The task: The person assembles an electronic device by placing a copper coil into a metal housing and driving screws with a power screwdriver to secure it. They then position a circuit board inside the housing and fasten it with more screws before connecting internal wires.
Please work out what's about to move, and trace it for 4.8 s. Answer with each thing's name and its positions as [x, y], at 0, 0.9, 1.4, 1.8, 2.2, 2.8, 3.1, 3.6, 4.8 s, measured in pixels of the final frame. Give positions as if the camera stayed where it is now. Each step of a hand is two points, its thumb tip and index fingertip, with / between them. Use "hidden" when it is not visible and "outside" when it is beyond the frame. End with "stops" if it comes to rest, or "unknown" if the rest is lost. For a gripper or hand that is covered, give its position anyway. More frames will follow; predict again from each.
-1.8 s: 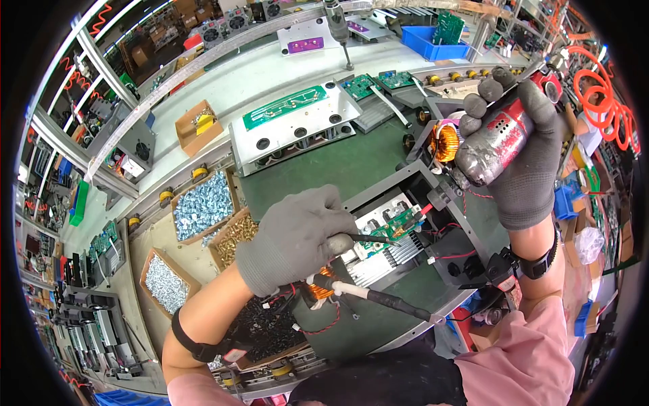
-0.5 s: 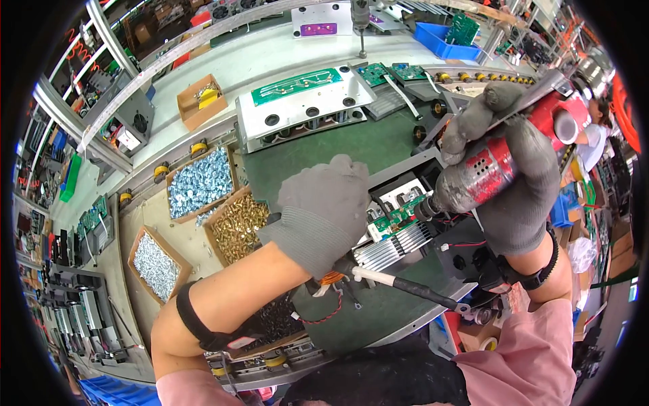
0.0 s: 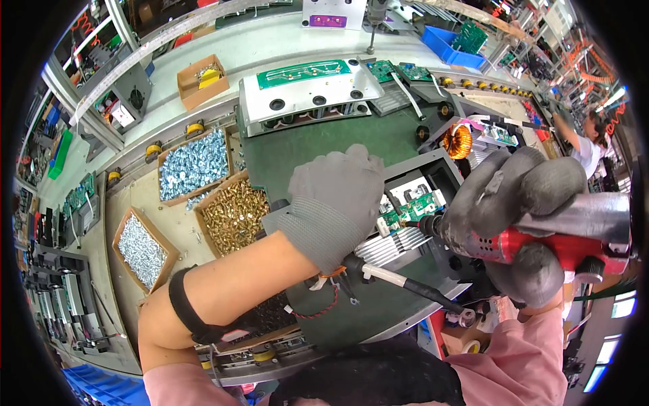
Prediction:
red pneumatic screwdriver: [517, 242] [519, 240] [513, 209] [585, 192] hidden hidden hidden hidden hidden
left hand: [368, 191]/[361, 172] [367, 185]/[364, 173] [368, 184]/[363, 176] [369, 211]/[386, 198] [378, 169]/[386, 151] [475, 155]/[457, 179] [496, 167]/[475, 201] [506, 165]/[482, 203] [412, 172]/[391, 158]
right hand: [536, 256]/[531, 163] [515, 239]/[504, 151] [495, 192]/[476, 120] [633, 200]/[607, 83] unknown

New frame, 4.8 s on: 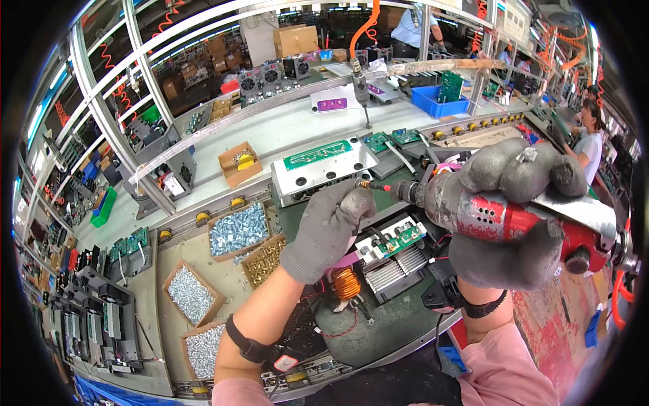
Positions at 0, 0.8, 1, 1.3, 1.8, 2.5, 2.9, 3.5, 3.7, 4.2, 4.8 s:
red pneumatic screwdriver: [502, 218] [454, 169] [454, 169] [457, 168] [441, 168] [423, 162] [419, 169] [394, 155] [439, 134] [588, 202] [582, 199]
left hand: [364, 200]/[358, 198] [383, 241]/[371, 233] [382, 241]/[370, 234] [382, 228]/[367, 221] [383, 223]/[374, 221] [350, 242]/[333, 235] [346, 238]/[333, 230] [357, 236]/[344, 230] [341, 207]/[347, 204] [478, 177]/[477, 188] [502, 179]/[501, 190]
right hand: [556, 253]/[559, 153] [443, 161]/[436, 138] [441, 154]/[435, 144] [448, 147]/[434, 151] [421, 167]/[419, 152] [401, 158]/[398, 134] [391, 168]/[389, 145] [375, 171]/[379, 156] [411, 147]/[415, 124] [585, 200]/[596, 174] [588, 213]/[594, 190]

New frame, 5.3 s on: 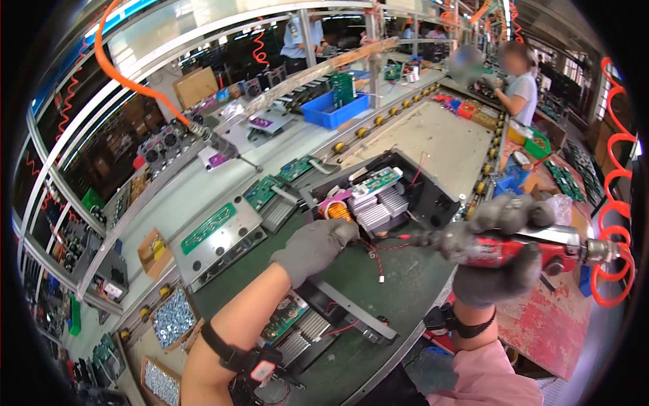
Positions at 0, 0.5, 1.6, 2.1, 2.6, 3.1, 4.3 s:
red pneumatic screwdriver: [497, 249] [499, 233] [469, 171] [337, 168] [324, 179] [323, 164] [277, 192]
dark metal housing with coil and circuit board: [378, 200] [377, 199] [340, 238] [318, 259] stops
left hand: [354, 231]/[347, 230] [330, 169]/[324, 169] [292, 225]/[289, 218] [263, 274]/[269, 252] [272, 269]/[269, 252] [285, 239]/[275, 233] [261, 220]/[268, 208]
right hand: [538, 256]/[542, 204] [539, 234]/[535, 188] [492, 143]/[477, 126] [338, 122]/[326, 125] [321, 138]/[311, 146] [311, 136]/[304, 145] [257, 183]/[258, 161]

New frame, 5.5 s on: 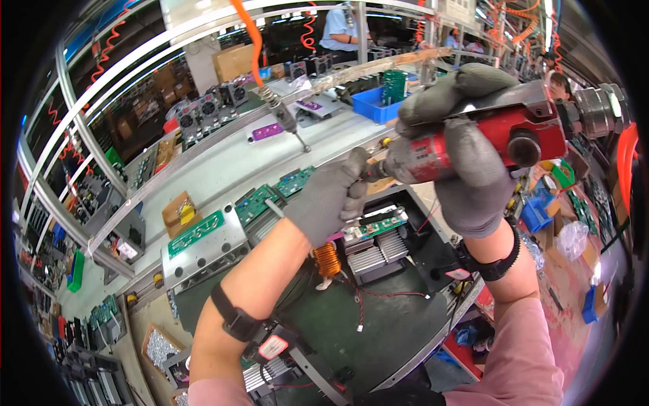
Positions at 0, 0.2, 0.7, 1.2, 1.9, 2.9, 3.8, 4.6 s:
red pneumatic screwdriver: [461, 147] [548, 132] [541, 129] [452, 98] [413, 154] [407, 159] [384, 158] [541, 254]
left hand: [361, 159]/[359, 177] [362, 152]/[367, 177] [380, 220]/[383, 200] [351, 177]/[360, 182] [368, 214]/[362, 203] [368, 203]/[366, 198] [344, 220]/[338, 215] [329, 218]/[325, 208]
right hand: [451, 132]/[458, 77] [427, 131]/[455, 86] [524, 100]/[522, 55] [498, 80]/[487, 54] [414, 132]/[412, 123] [386, 142]/[388, 133] [366, 144]/[373, 131] [536, 242]/[541, 231]

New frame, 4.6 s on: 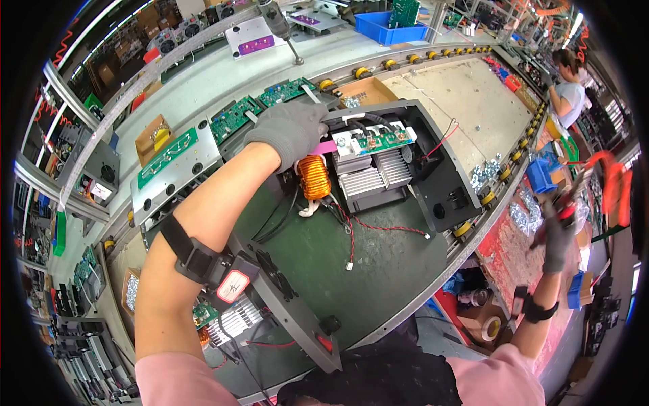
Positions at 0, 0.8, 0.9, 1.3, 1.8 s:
red pneumatic screwdriver: [558, 218] [531, 277] stops
dark metal housing with coil and circuit board: [235, 310] [217, 308] [211, 311] [216, 307] [233, 305]
dark metal housing with coil and circuit board: [375, 159] [372, 163] [363, 186] [366, 199] [312, 281]
left hand: [320, 129]/[316, 117] [346, 387]/[339, 357] [354, 385]/[332, 358] [329, 357]/[301, 345] outside/[331, 404]
right hand: [549, 204]/[555, 194] [467, 184]/[467, 186] [463, 208]/[464, 204] [477, 241]/[470, 211] [297, 376]/[277, 347]

